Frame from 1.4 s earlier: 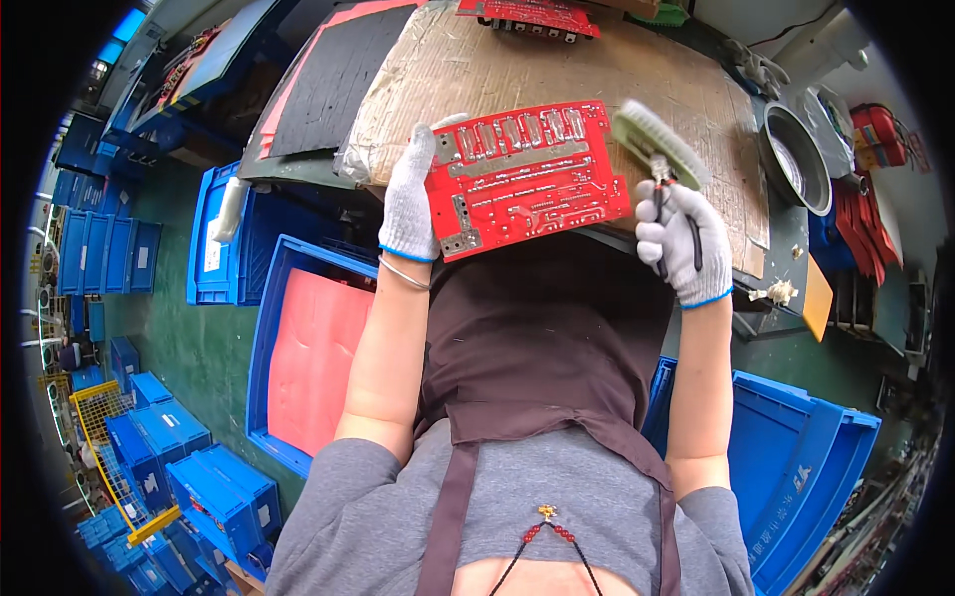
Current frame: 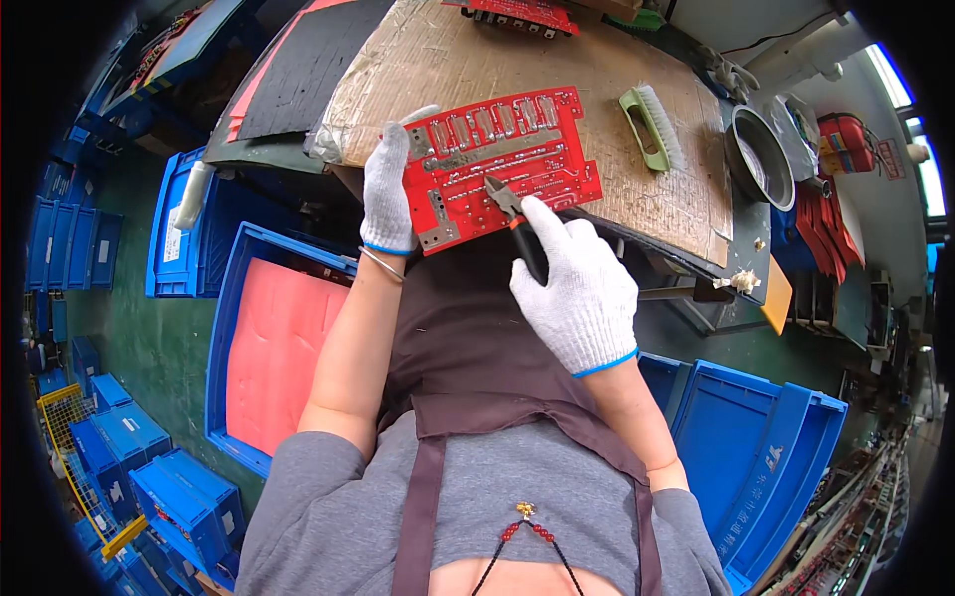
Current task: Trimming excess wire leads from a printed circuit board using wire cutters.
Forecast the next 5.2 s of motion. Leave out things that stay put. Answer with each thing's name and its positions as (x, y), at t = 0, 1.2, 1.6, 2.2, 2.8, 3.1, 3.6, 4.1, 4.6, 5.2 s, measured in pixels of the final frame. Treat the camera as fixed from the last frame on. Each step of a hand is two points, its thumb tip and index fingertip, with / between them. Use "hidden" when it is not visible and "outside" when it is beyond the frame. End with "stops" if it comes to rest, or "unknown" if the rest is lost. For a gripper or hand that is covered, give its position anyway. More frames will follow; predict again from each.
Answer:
black-handled wire cutters: (519, 226) (593, 248) (570, 236) (590, 228) (589, 227) (587, 227) (599, 216) (547, 241) (562, 235) (558, 242)
right hand: (530, 264)/(538, 202) (590, 286)/(613, 230) (574, 273)/(588, 217) (589, 270)/(601, 215) (604, 264)/(602, 207) (606, 264)/(602, 207) (606, 258)/(613, 202) (562, 280)/(564, 220) (570, 275)/(571, 217) (571, 284)/(572, 221)

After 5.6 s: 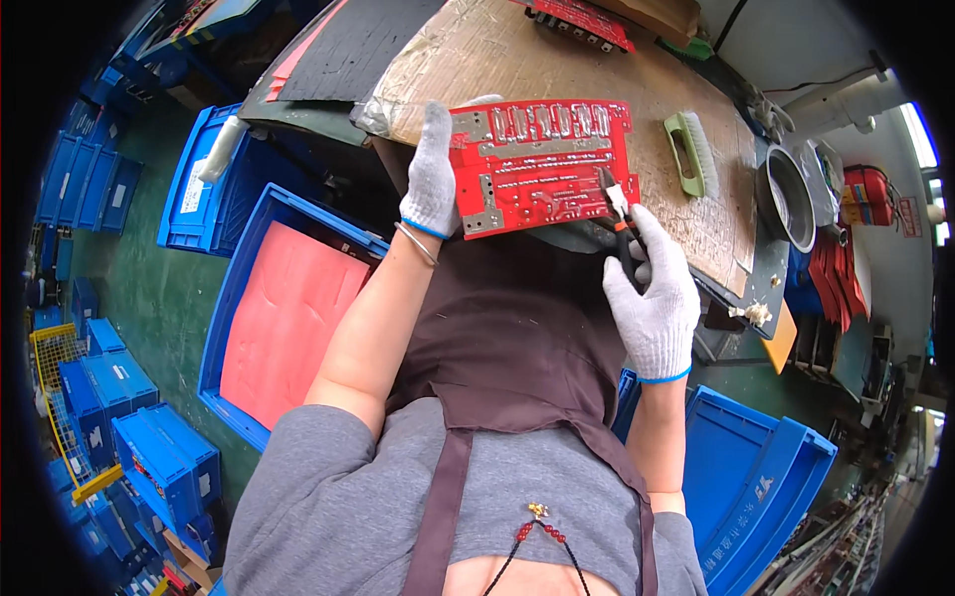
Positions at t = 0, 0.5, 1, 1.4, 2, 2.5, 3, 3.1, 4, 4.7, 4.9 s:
red printed circuit board: (543, 165) (530, 166) (527, 165) (524, 166) (529, 170) (533, 167) stops
black-handled wire cutters: (622, 225) (644, 270) (634, 263) (628, 264) (635, 259) (637, 258) (656, 258) (637, 263) (529, 286) (572, 271) (571, 272)
left hand: (418, 102)/(488, 105) (411, 107)/(469, 108) (409, 104)/(461, 109) (411, 107)/(461, 109) (412, 105)/(468, 106) (418, 102)/(473, 104) stops
right hand: (609, 269)/(633, 211) (624, 300)/(657, 261) (622, 291)/(649, 247) (627, 293)/(648, 246) (629, 290)/(648, 245) (630, 293)/(648, 246) (643, 292)/(664, 249) (632, 297)/(649, 248) (540, 324)/(539, 265) (579, 308)/(586, 254) (579, 309)/(588, 253)

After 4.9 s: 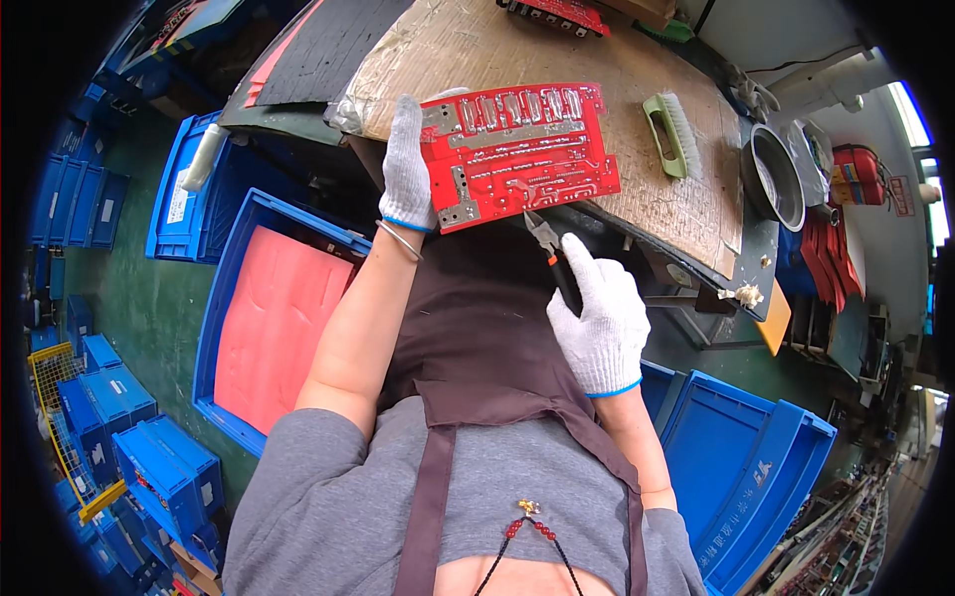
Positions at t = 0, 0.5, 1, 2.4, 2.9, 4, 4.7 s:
red printed circuit board: (518, 153) (517, 153) (517, 153) (514, 155) (512, 151) (548, 175) (558, 183)
black-handled wire cutters: (554, 259) (553, 260) (567, 257) (552, 260) (632, 231) (625, 282) (580, 285)
left hand: (394, 101)/(454, 98) (396, 102)/(451, 96) (396, 100)/(457, 97) (392, 103)/(455, 98) (391, 102)/(452, 99) (490, 177)/(519, 182) (527, 203)/(533, 196)
right hand: (564, 297)/(570, 239) (566, 298)/(571, 239) (570, 296)/(576, 239) (569, 297)/(569, 239) (618, 267)/(643, 220) (608, 316)/(634, 261) (590, 324)/(575, 271)

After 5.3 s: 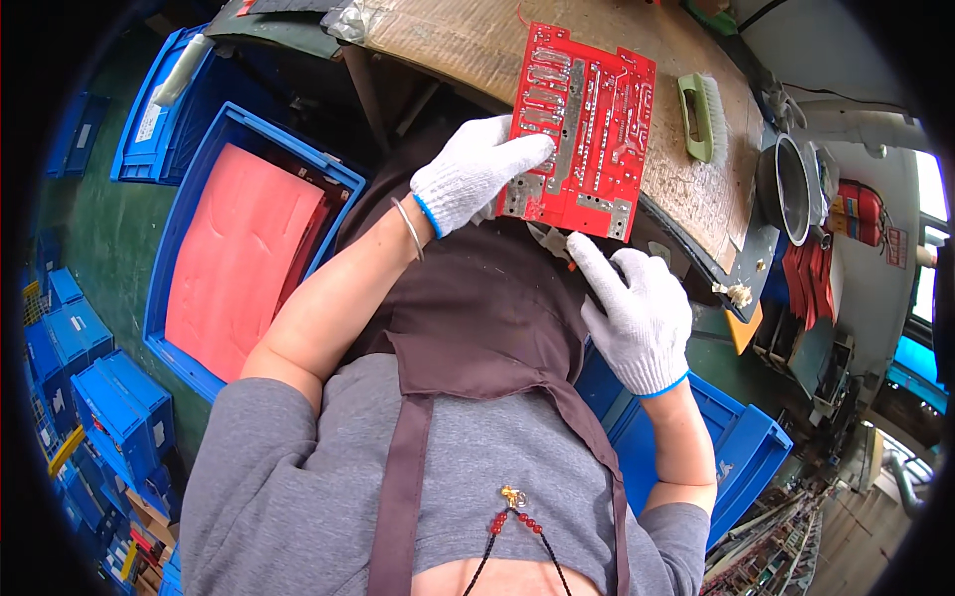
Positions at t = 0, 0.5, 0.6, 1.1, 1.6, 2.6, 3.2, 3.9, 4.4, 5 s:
black-handled wire cutters: (573, 261) (600, 226) (573, 242) (582, 222) (582, 207) (585, 221) (581, 218) (575, 214) (570, 225) (546, 244)
right hand: (595, 302)/(573, 242) (614, 277)/(589, 217) (611, 275)/(580, 217) (610, 264)/(575, 206) (614, 246)/(578, 190) (614, 257)/(579, 199) (618, 255)/(577, 198) (614, 255)/(571, 199) (606, 260)/(560, 209) (599, 275)/(555, 222)

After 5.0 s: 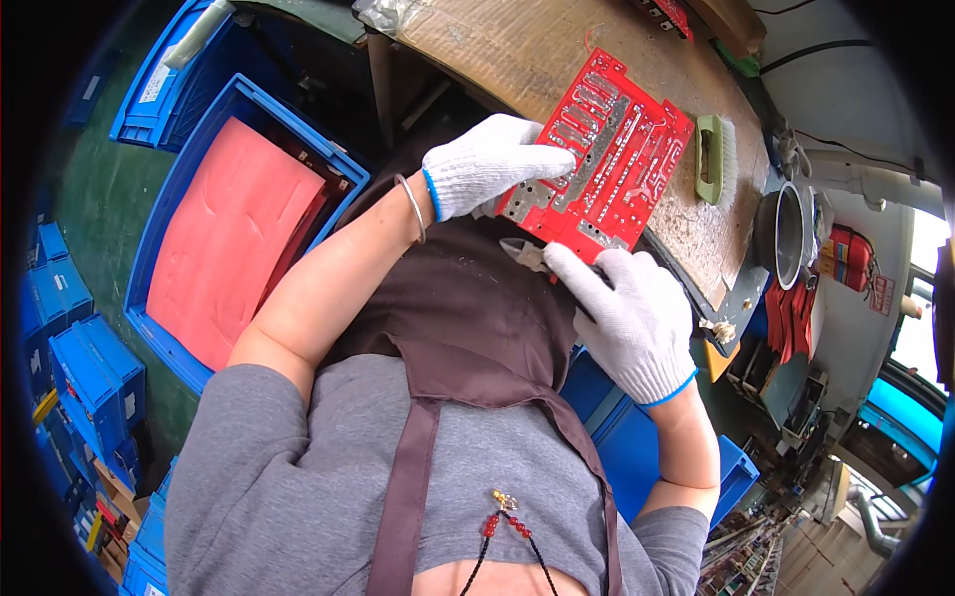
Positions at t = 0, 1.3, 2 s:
black-handled wire cutters: (549, 270) (562, 276) (577, 259)
right hand: (596, 305)/(561, 250) (603, 310)/(568, 258) (619, 288)/(585, 237)

